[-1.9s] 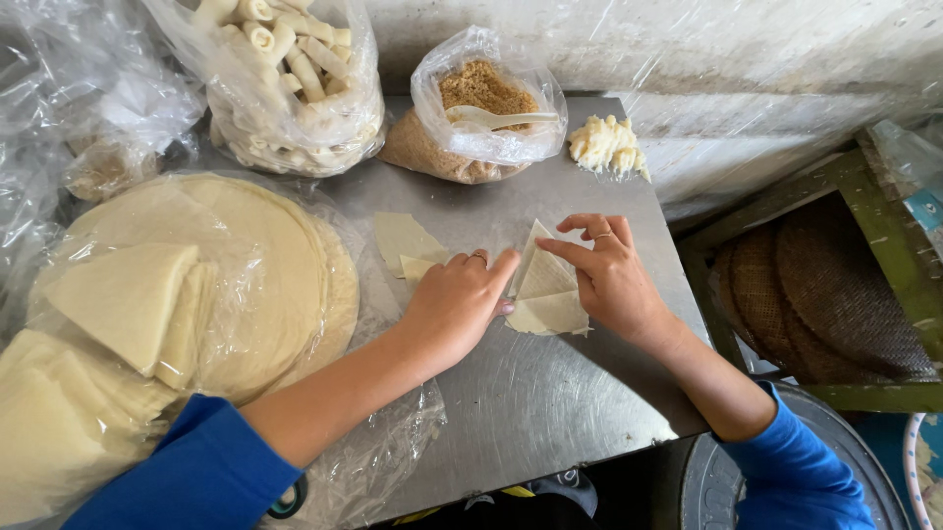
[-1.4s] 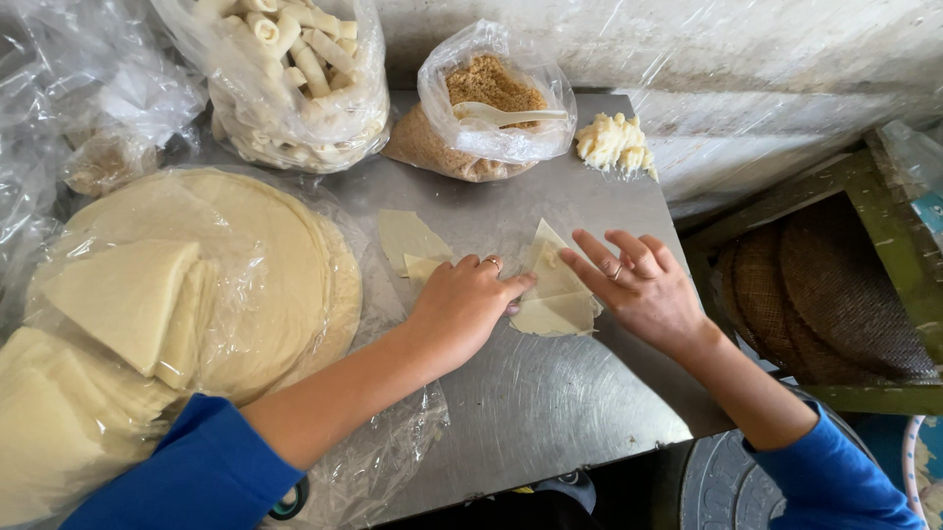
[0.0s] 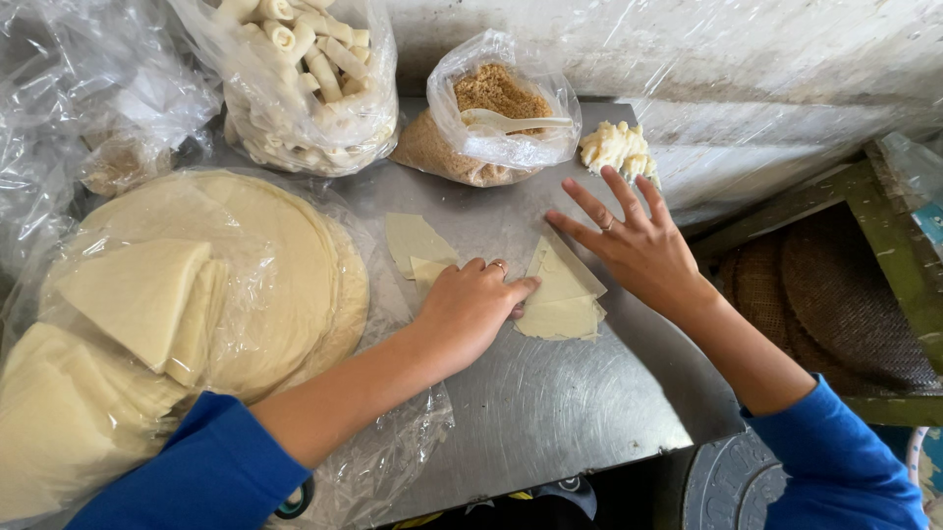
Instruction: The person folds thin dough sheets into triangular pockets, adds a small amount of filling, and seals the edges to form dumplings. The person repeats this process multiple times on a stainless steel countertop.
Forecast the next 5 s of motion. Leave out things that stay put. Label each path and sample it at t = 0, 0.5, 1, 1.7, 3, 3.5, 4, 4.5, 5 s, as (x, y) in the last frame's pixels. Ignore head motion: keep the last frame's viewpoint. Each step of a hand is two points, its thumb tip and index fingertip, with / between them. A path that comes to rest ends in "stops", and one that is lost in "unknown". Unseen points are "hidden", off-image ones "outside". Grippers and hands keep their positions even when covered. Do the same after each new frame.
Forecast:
right hand: (608, 226)/(548, 216) (633, 226)/(552, 220) (622, 237)/(548, 218) (647, 243)/(586, 226) (610, 271)/(569, 258) (594, 282)/(553, 262) (591, 285)/(551, 268) (611, 265)/(566, 257) (588, 256)/(539, 247)

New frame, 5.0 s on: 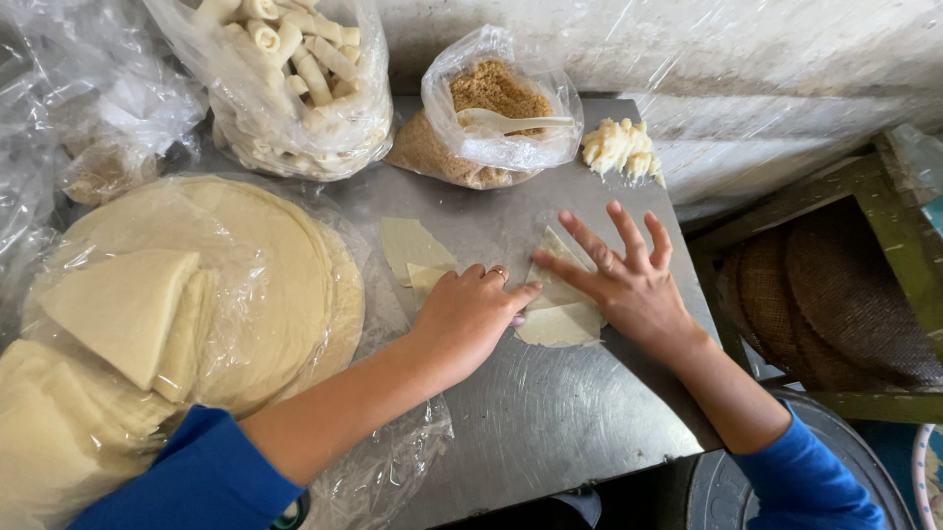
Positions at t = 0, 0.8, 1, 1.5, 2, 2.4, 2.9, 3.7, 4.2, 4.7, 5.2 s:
left hand: (513, 319)/(532, 288) (511, 318)/(531, 290) (514, 318)/(531, 288) (514, 315)/(532, 288) (501, 314)/(530, 285) (508, 316)/(532, 286) (507, 317)/(531, 287) (514, 321)/(533, 291) (515, 322)/(534, 291) (513, 319)/(524, 300) (515, 319)/(499, 280)
right hand: (587, 260)/(536, 251) (621, 262)/(549, 229) (601, 254)/(544, 229) (622, 261)/(554, 244) (623, 262)/(565, 247) (607, 280)/(551, 274) (623, 277)/(576, 274) (610, 284)/(573, 258) (624, 286)/(572, 255) (618, 284)/(580, 256) (549, 333)/(525, 281)

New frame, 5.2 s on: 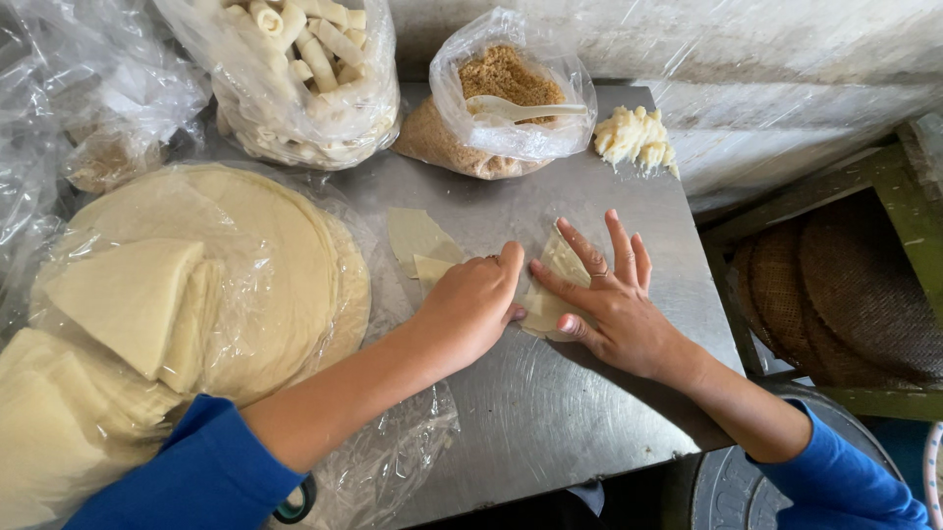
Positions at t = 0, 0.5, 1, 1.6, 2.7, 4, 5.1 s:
thin dough wrapper: (548, 305) (564, 298) (586, 300) (566, 300) (580, 302) (566, 316) (562, 317)
white plastic spoon: (517, 110) (517, 110) (517, 110) (517, 110) (517, 110) (508, 102) (541, 80)
left hand: (523, 309)/(507, 270) (522, 310)/(511, 291) (552, 312)/(543, 297) (514, 317)/(510, 299) (539, 315)/(527, 283) (526, 323)/(529, 285) (533, 322)/(527, 284)
right hand: (557, 324)/(534, 272) (598, 320)/(591, 284) (600, 320)/(596, 272) (578, 308)/(579, 264) (598, 278)/(609, 243) (553, 111)/(556, 63) (608, 75)/(596, 70)

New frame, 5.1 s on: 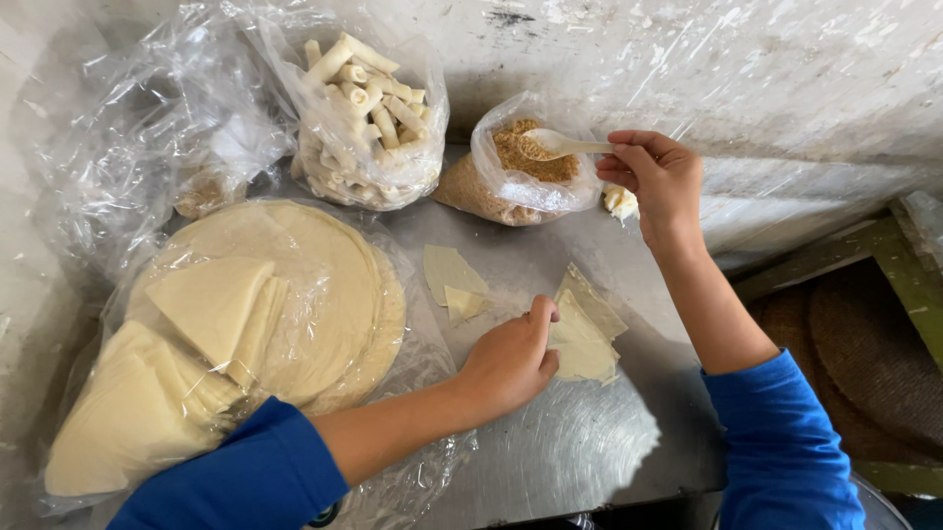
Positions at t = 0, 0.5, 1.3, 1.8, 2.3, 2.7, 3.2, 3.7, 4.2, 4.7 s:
white plastic spoon: (566, 144) (606, 323) (606, 352) (604, 348) (596, 150) (555, 160) stops
left hand: (552, 354)/(548, 320) (547, 357)/(547, 323) (547, 356)/(551, 323) (546, 355)/(550, 323) (545, 359)/(552, 325) (543, 364)/(548, 322) (550, 361)/(554, 328) (546, 386)/(559, 348) (544, 359)/(554, 353) (552, 346)/(549, 338)
right hand: (624, 142)/(613, 138) (670, 320)/(655, 312) (678, 375)/(671, 370) (679, 374)/(671, 369) (658, 167)/(650, 162) (620, 280)/(620, 264) (596, 355)/(613, 335) (603, 356)/(615, 319) (583, 391)/(591, 331) (576, 345)/(581, 309)

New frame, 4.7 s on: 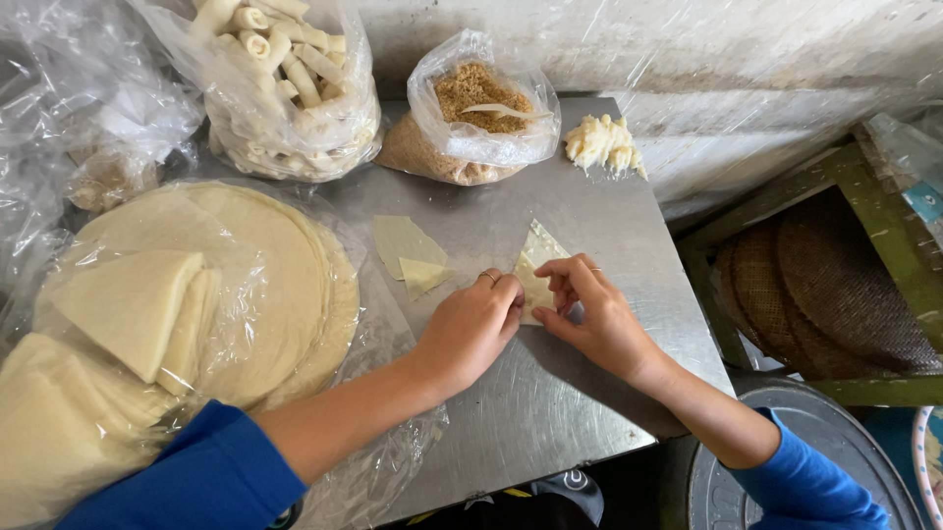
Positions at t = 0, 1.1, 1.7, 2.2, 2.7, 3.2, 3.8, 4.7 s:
thin dough wrapper: (533, 294) (537, 338) (537, 347) (539, 346) (536, 351) (536, 347) (530, 356) (576, 236)
left hand: (515, 313)/(510, 306) (523, 348)/(513, 342) (518, 367)/(510, 363) (505, 364)/(508, 363) (518, 360)/(512, 355) (509, 359)/(505, 356) (527, 330)/(514, 313) (496, 297)/(501, 269)
right hand: (540, 310)/(542, 272) (556, 353)/(559, 345) (553, 365)/(552, 353) (559, 376)/(556, 358) (555, 364)/(556, 354) (562, 371)/(552, 346) (567, 367)/(543, 340) (603, 251)/(618, 237)

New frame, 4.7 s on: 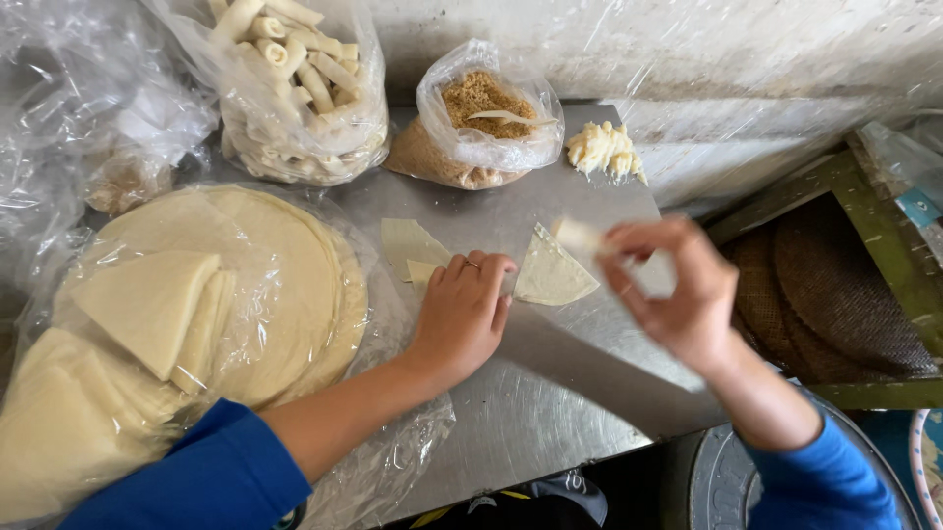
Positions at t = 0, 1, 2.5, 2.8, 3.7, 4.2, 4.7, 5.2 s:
thin dough wrapper: (579, 237) (312, 60) (343, 73) stops
white plastic spoon: (507, 116) hidden (516, 90) (515, 96) (520, 97) (520, 102) (568, 154) (573, 268)
left hand: (502, 297)/(507, 269) (508, 301)/(509, 287) (536, 287)/(530, 265) (536, 287)/(531, 266) (532, 286)/(530, 262) (533, 288)/(528, 262) (522, 286)/(523, 257) (519, 288)/(523, 261)
right hand: (607, 250)/(621, 236) (322, 70)/(331, 54) (552, 79)/(543, 80) (554, 83)/(545, 84) (561, 86)/(550, 88) (560, 93)/(551, 91) (622, 145)/(608, 146) (621, 275)/(612, 267)

